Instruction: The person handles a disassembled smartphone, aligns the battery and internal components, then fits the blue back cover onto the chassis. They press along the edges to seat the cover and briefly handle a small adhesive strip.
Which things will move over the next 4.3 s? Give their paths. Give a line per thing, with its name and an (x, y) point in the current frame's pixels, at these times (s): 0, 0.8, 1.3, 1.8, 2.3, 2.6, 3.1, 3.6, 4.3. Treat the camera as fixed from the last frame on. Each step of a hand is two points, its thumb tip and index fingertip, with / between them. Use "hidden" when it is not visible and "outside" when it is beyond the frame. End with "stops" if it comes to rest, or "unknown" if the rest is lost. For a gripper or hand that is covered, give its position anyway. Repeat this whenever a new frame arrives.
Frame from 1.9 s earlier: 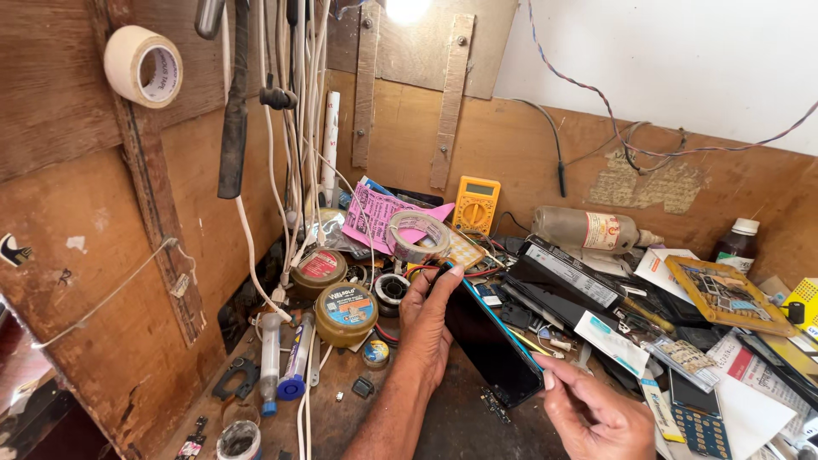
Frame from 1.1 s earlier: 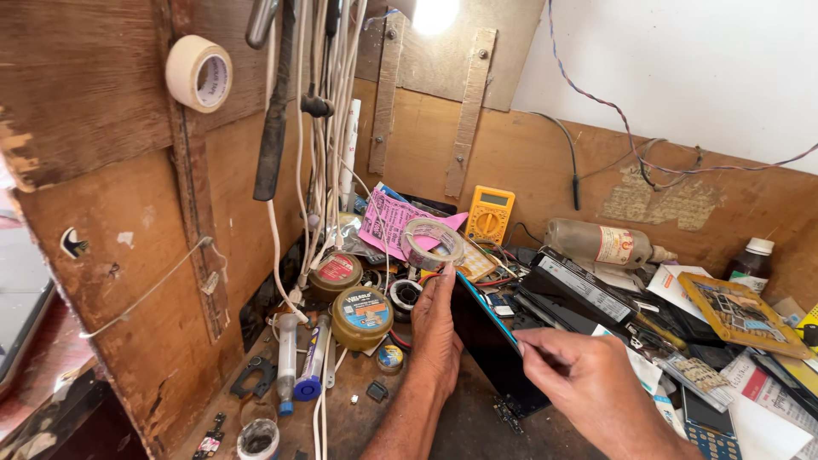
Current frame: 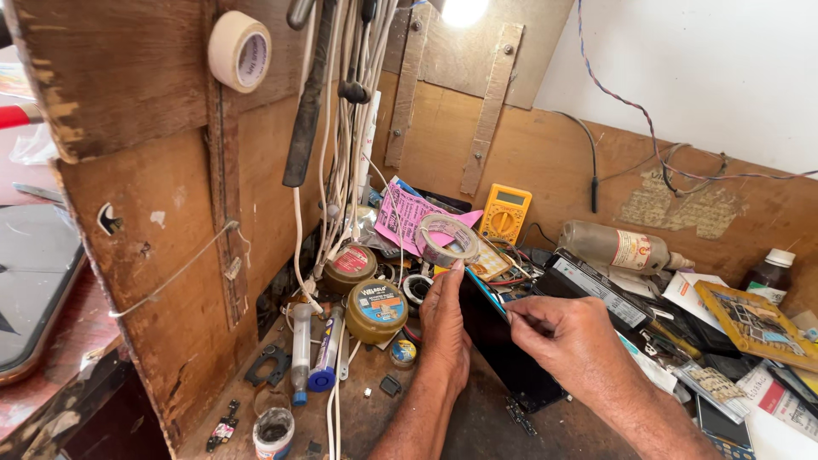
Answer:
black smartphone body with battery: (501, 342) (502, 345) (502, 346) (515, 354) (503, 348) (508, 336) (525, 263) (551, 321) (578, 331)
blue phone back cover: (505, 317) (504, 322) (504, 327) (530, 343) (515, 338) (524, 331) (535, 248) (582, 299) (592, 302)
left hand: (455, 266)/(471, 268) (456, 269)/(472, 268) (457, 269)/(473, 268) (475, 265)/(483, 274) (474, 274)/(471, 275) (491, 258)/(471, 247) (557, 274)/(524, 193) (605, 372)/(600, 240) (508, 306)/(463, 300)
right hand: (514, 323)/(513, 310) (512, 324)/(510, 311) (500, 305)/(497, 289) (487, 272)/(485, 272) (537, 366)/(525, 354) (558, 370)/(544, 348) (582, 319)/(546, 323) (590, 317)/(560, 308) (624, 345)/(602, 338)

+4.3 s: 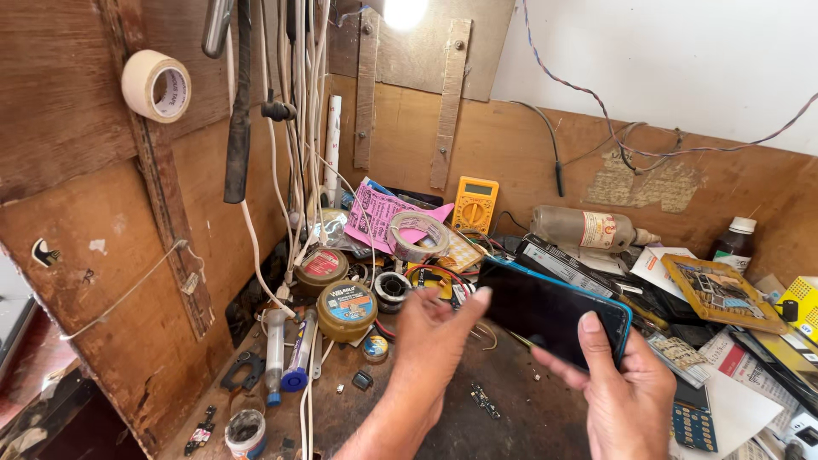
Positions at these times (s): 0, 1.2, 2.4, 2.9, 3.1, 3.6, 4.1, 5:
black smartphone body with battery: (551, 312) (486, 310) (469, 304) (463, 305) stops
blue phone back cover: (562, 284) (493, 304) (483, 293) (478, 294) (473, 293) (473, 290) (471, 288) (475, 297)
left hand: (482, 294)/(443, 291) (491, 299)/(479, 285) (489, 290)/(470, 279) (473, 282)/(458, 271) (436, 264)/(449, 273) (441, 269)/(438, 278) (442, 270)/(434, 278) (472, 284)/(465, 274)
right hand: (594, 322)/(575, 317) (532, 364)/(526, 330) (519, 349)/(515, 316) (514, 347)/(507, 319) (511, 348)/(499, 317) (496, 337)/(497, 319) (485, 316)/(491, 314) (509, 325)/(488, 323)

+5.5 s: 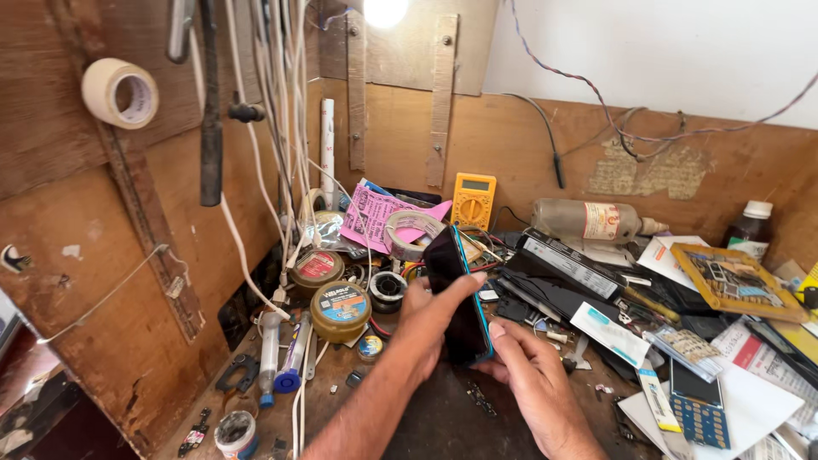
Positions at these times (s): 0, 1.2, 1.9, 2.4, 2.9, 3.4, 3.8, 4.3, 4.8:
black smartphone body with battery: (458, 295) (455, 291) (460, 291) (452, 288) (425, 292) (429, 302) (430, 307) (432, 311) (438, 310)
blue phone back cover: (476, 294) (479, 291) (487, 296) (475, 301) (475, 301) (483, 302) (489, 302) (494, 301) (498, 298)
left hand: (474, 279)/(456, 280) (481, 278)/(465, 274) (486, 280)/(467, 273) (470, 264)/(466, 268) (418, 252)/(445, 259) (417, 266)/(439, 272) (419, 274)/(444, 277) (426, 277)/(447, 277) (433, 281)/(430, 277)
right hand: (500, 331)/(480, 325) (483, 332)/(508, 282) (481, 331)/(491, 289) (489, 327)/(495, 301) (499, 328)/(498, 309) (518, 329)/(510, 313) (526, 332)/(517, 315) (529, 334)/(519, 315) (537, 328)/(525, 310)

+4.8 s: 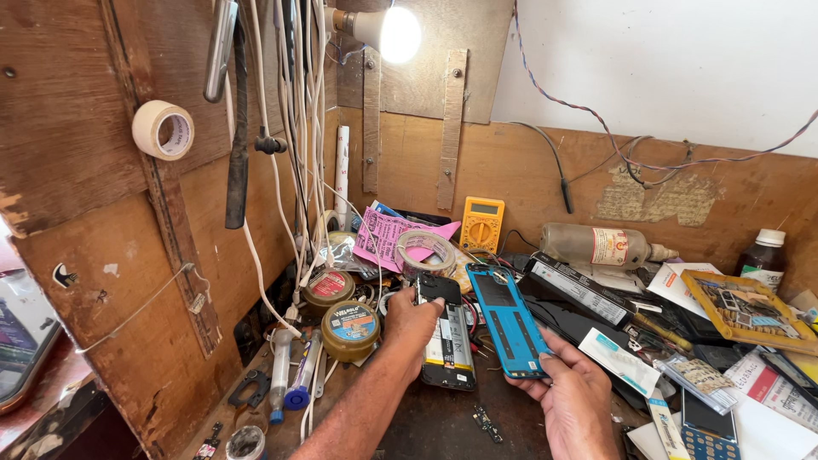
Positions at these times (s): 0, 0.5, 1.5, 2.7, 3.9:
black smartphone body with battery: (446, 332) (450, 326) (461, 330) (474, 381) (474, 381)
blue phone back cover: (507, 321) (511, 321) (516, 322) (493, 326) (492, 328)
left hand: (442, 302)/(439, 298) (408, 270)/(441, 282) (421, 272)/(443, 268) (495, 299)/(474, 289) (496, 297)/(470, 298)

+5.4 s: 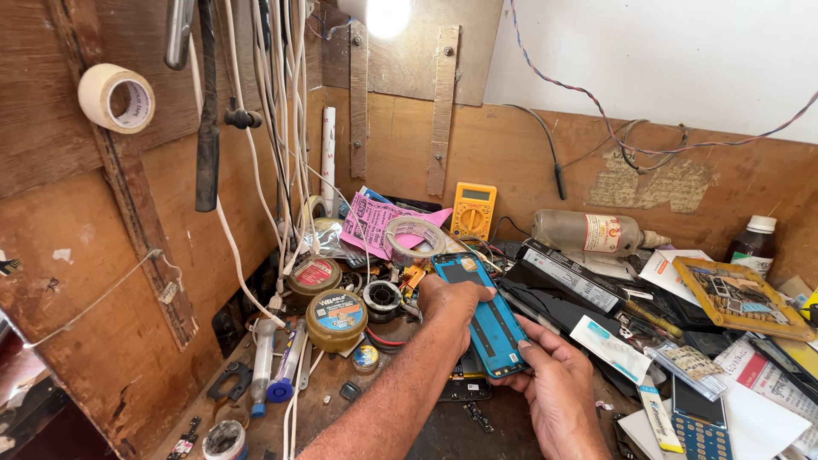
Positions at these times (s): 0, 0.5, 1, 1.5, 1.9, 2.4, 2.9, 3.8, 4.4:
left hand: (494, 291)/(470, 286) (491, 292)/(468, 287) (490, 292)/(466, 287) (491, 293)/(466, 286) (487, 286)/(465, 285) (486, 285)/(464, 286) (488, 280)/(468, 273) (494, 286)/(480, 274) (494, 282)/(482, 273)

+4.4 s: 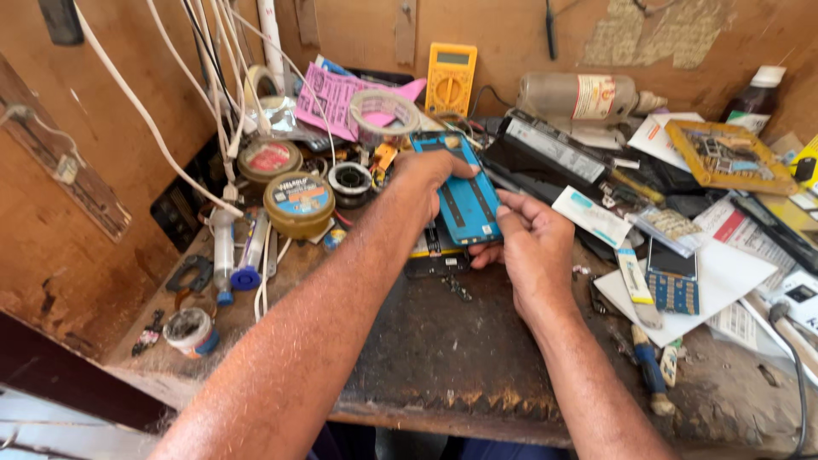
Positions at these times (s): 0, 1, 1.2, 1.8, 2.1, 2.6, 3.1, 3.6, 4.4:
black smartphone body with battery: (432, 238) (432, 238) (432, 238) (432, 238) (430, 220) (433, 211) (415, 174) (412, 164) (416, 180)
blue phone back cover: (460, 188) (468, 196) (475, 193) (494, 182) (507, 181) (510, 181) (517, 181) (509, 187) (486, 193)
left hand: (475, 167)/(462, 159) (460, 162)/(444, 152) (473, 151)/(450, 143) (421, 134)/(422, 146) (430, 204)/(377, 180) (437, 211)/(398, 200) (417, 182)/(416, 178) (384, 166)/(441, 169) (413, 176)/(448, 176)
right hand: (502, 205)/(488, 196) (517, 202)/(489, 199) (541, 190)/(466, 206) (543, 182)/(476, 180) (551, 179)/(487, 178) (549, 183)/(500, 180) (555, 185)/(508, 178) (539, 191)/(495, 196) (490, 203)/(489, 188)

